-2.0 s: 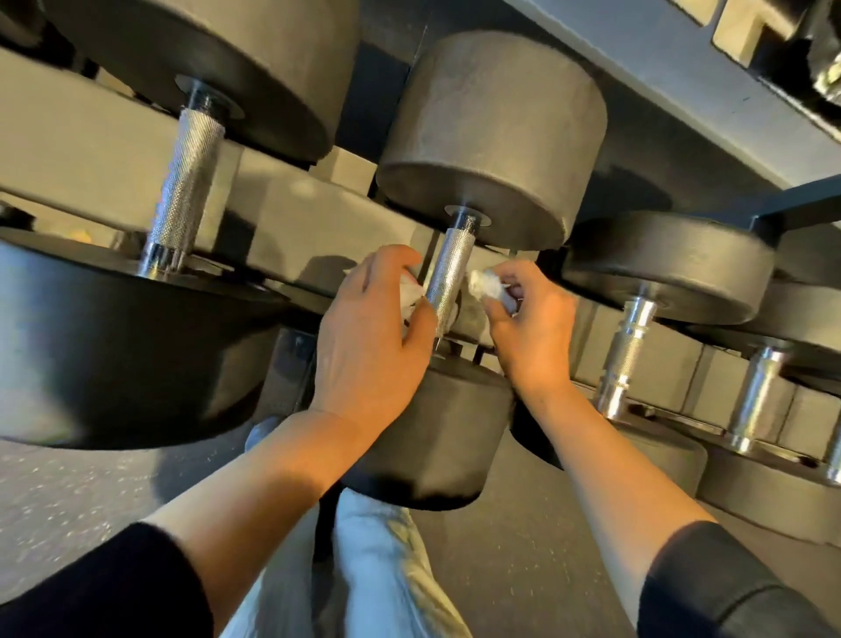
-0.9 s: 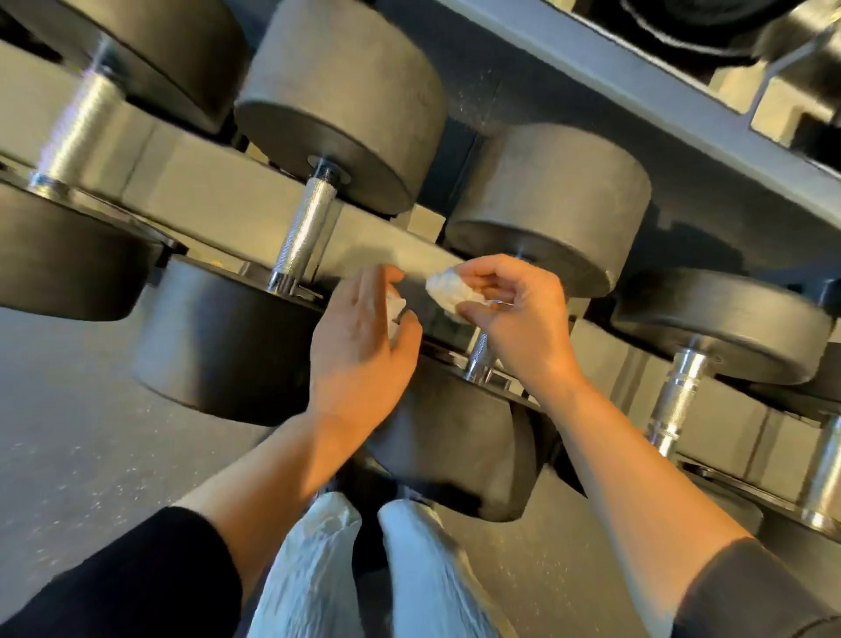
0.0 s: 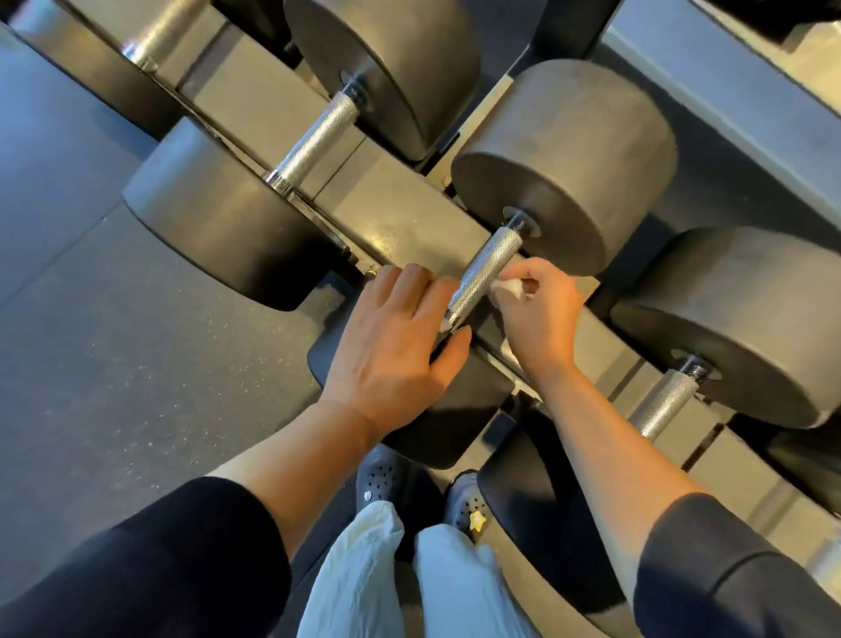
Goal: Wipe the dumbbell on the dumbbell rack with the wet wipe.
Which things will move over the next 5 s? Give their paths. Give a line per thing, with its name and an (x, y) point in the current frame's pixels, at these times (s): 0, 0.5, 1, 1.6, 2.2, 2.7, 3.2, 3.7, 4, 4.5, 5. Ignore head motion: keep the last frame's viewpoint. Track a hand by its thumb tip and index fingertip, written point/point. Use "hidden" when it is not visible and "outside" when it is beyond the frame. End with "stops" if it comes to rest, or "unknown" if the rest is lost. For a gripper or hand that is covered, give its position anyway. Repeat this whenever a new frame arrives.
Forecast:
crumpled white wet wipe: (507, 289) (532, 259) (466, 321) (472, 311) (457, 266) (477, 217) (458, 259) (480, 282) (514, 275) (468, 277) (349, 157)
balled-up white wet wipe: (491, 346) (443, 324) (441, 322) (438, 319) (412, 288) (394, 265) (391, 264) (392, 264) (436, 286) (419, 266) hidden
left hand: (466, 322)/(450, 281) (468, 318)/(448, 283) (471, 315)/(445, 287) (465, 319)/(441, 295) (454, 316)/(445, 300) (386, 266)/(407, 256) (384, 260)/(407, 258) (383, 259)/(404, 260) (425, 277)/(440, 278) (418, 260)/(436, 263) (244, 121)/(256, 124)
right hand: (495, 287)/(494, 275) (524, 266)/(535, 240) (456, 328)/(454, 307) (470, 318)/(468, 310) (476, 308)/(455, 284) (483, 243)/(477, 219) (471, 308)/(453, 271) (503, 305)/(483, 276) (512, 281)/(513, 257) (463, 289)/(476, 260) (347, 160)/(348, 133)

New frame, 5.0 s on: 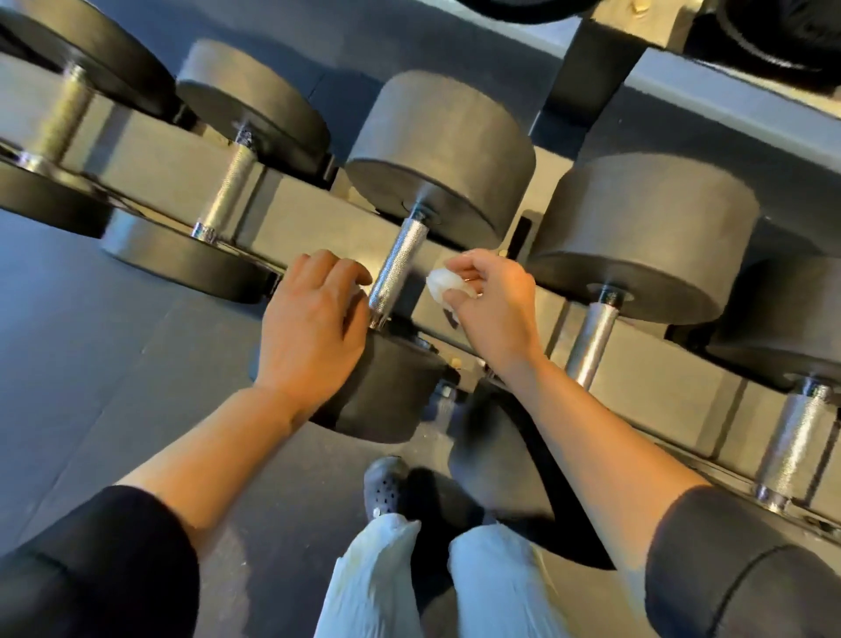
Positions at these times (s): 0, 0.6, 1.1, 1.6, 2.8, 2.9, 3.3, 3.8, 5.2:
crumpled white wet wipe: (447, 284) (429, 252) (401, 319) (407, 265) (382, 272) (381, 288) (375, 262) (384, 224) (260, 180)
left hand: (367, 294)/(364, 284) (368, 290)/(364, 290) (367, 293)/(363, 292) (366, 291)/(362, 290) (367, 293)/(361, 294) (367, 293)/(361, 295) (352, 289)/(352, 279) (315, 274)/(334, 265) (177, 204)/(182, 197)
right hand: (446, 288)/(440, 263) (422, 258)/(422, 234) (393, 324)/(397, 306) (404, 266)/(400, 247) (398, 304)/(374, 283) (385, 309)/(374, 297) (397, 277)/(371, 241) (399, 269)/(378, 243) (270, 180)/(260, 160)

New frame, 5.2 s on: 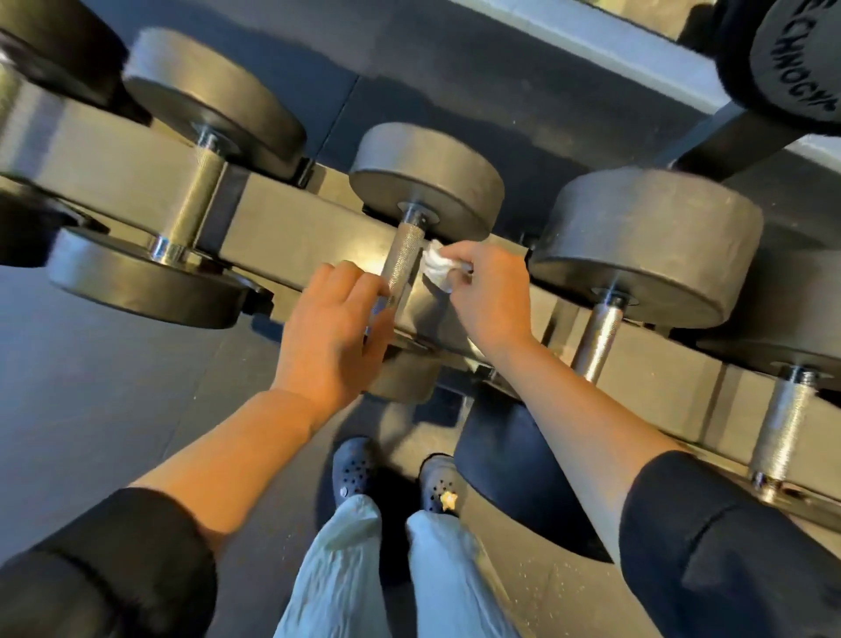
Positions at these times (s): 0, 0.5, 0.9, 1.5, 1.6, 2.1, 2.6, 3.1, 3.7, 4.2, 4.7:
crumpled white wet wipe: (440, 266) (424, 267) (429, 275) (400, 299) (394, 316) (385, 239) (360, 303) (358, 257) (360, 267) (318, 265) (235, 176)
balled-up white wet wipe: hidden hidden hidden hidden hidden (360, 310) hidden hidden hidden (300, 307) (139, 206)
left hand: (383, 311)/(379, 299) (388, 313)/(380, 302) (387, 306)/(377, 304) (385, 307)/(376, 306) (384, 305)/(374, 307) (365, 296)/(364, 295) (329, 311)/(339, 312) (334, 312)/(340, 302) (330, 310)/(338, 304) (320, 295)/(309, 277) (147, 204)/(133, 194)
right hand: (455, 268)/(439, 244) (421, 273)/(416, 254) (435, 276)/(429, 259) (395, 307)/(384, 288) (387, 324)/(377, 310) (411, 268)/(383, 251) (402, 313)/(365, 308) (379, 284)/(360, 276) (373, 281)/(366, 277) (337, 258)/(318, 247) (241, 178)/(233, 163)

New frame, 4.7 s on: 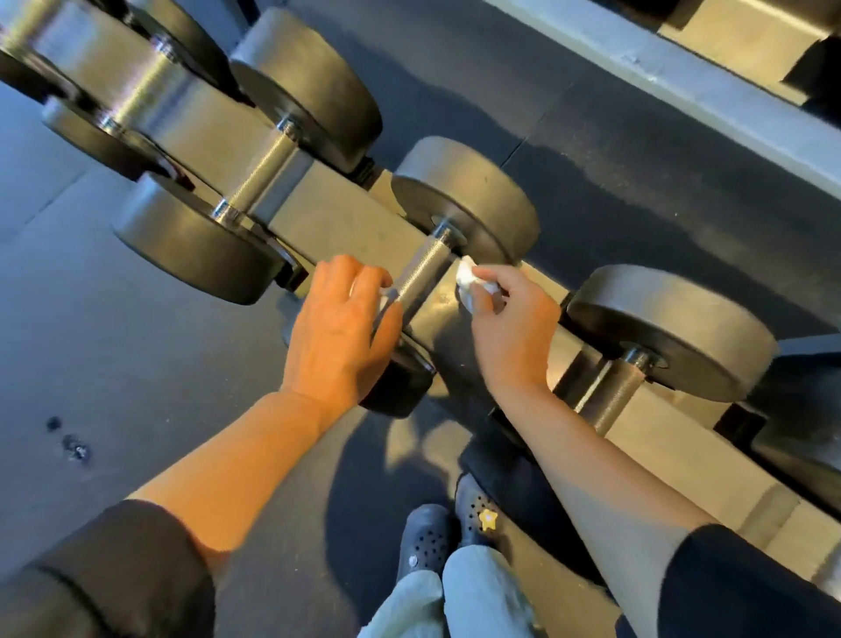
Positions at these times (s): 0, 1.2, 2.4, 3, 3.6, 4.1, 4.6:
crumpled white wet wipe: (470, 280) (409, 311) (401, 263) (403, 241) (370, 309) (434, 287) (356, 238)
balled-up white wet wipe: (386, 299) (382, 308) (331, 286) (328, 291) (332, 292) (338, 296) (315, 266)
left hand: (397, 301)/(382, 284) (384, 302)/(374, 307) (328, 281)/(346, 282) (329, 284)/(344, 278) (332, 283)/(345, 280) (347, 285)/(359, 287) (324, 255)/(334, 255)
right hand: (476, 285)/(471, 267) (408, 311)/(404, 299) (400, 287)/(390, 272) (410, 259)/(394, 241) (388, 319)/(358, 303) (429, 288)/(436, 265) (356, 245)/(355, 239)

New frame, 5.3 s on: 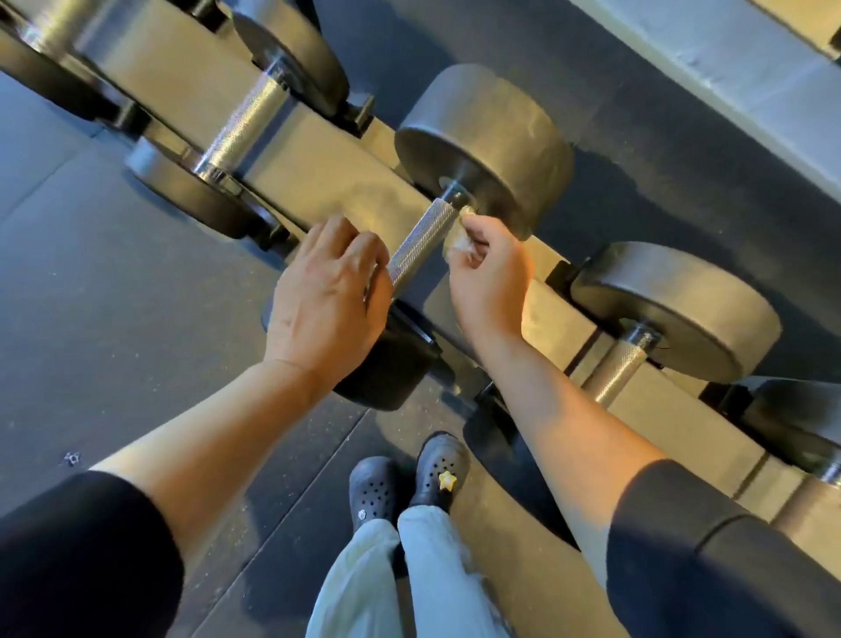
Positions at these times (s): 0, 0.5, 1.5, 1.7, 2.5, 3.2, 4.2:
crumpled white wet wipe: (461, 237) (422, 296) (406, 254) (390, 266) (396, 230) (372, 277) (291, 107)
balled-up white wet wipe: (439, 340) (367, 296) (366, 297) (357, 286) (327, 249) hidden hidden
left hand: (385, 262)/(378, 260) (385, 266)/(374, 278) (384, 267)/(375, 283) (390, 269)/(378, 286) (322, 239)/(349, 246) (318, 236)/(347, 250) (175, 112)/(193, 121)
right hand: (455, 247)/(461, 215) (413, 307)/(411, 280) (415, 280)/(400, 247) (393, 298)/(382, 265) (393, 248)/(392, 241) (384, 292)/(369, 266) (287, 111)/(287, 88)

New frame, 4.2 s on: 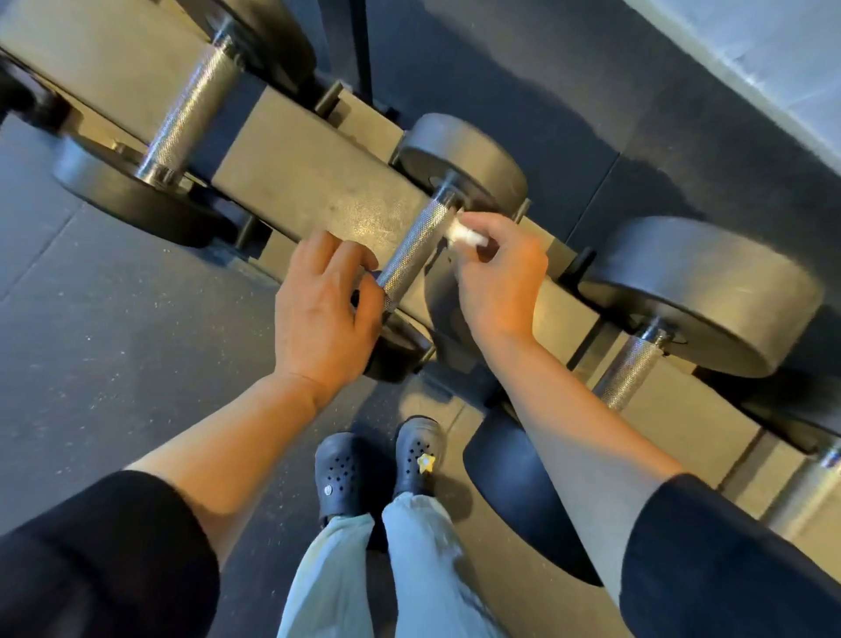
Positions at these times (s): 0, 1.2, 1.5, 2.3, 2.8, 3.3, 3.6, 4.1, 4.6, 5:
crumpled white wet wipe: (465, 235) (423, 275) (401, 315) (376, 285) (404, 214) (347, 267) (270, 149) (244, 83) (189, 147) (202, 110)
balled-up white wet wipe: hidden hidden hidden (356, 282) (326, 274) (311, 263) (226, 180) (136, 120) (131, 125) (127, 129)
left hand: (364, 272)/(366, 266) (352, 275)/(362, 270) (353, 275)/(360, 270) (362, 278)/(366, 268) (321, 270)/(336, 254) (307, 260)/(325, 249) (215, 171)/(238, 160) (146, 122)/(144, 104) (124, 112)/(141, 112) (130, 114)/(142, 86)
right hand: (461, 240)/(459, 214) (417, 292)/(408, 269) (414, 332)/(390, 322) (386, 324)/(366, 333) (395, 257)/(393, 246) (363, 285)/(342, 273) (279, 177)/(267, 144) (241, 91)/(245, 57) (189, 169)/(178, 138) (204, 121)/(195, 92)

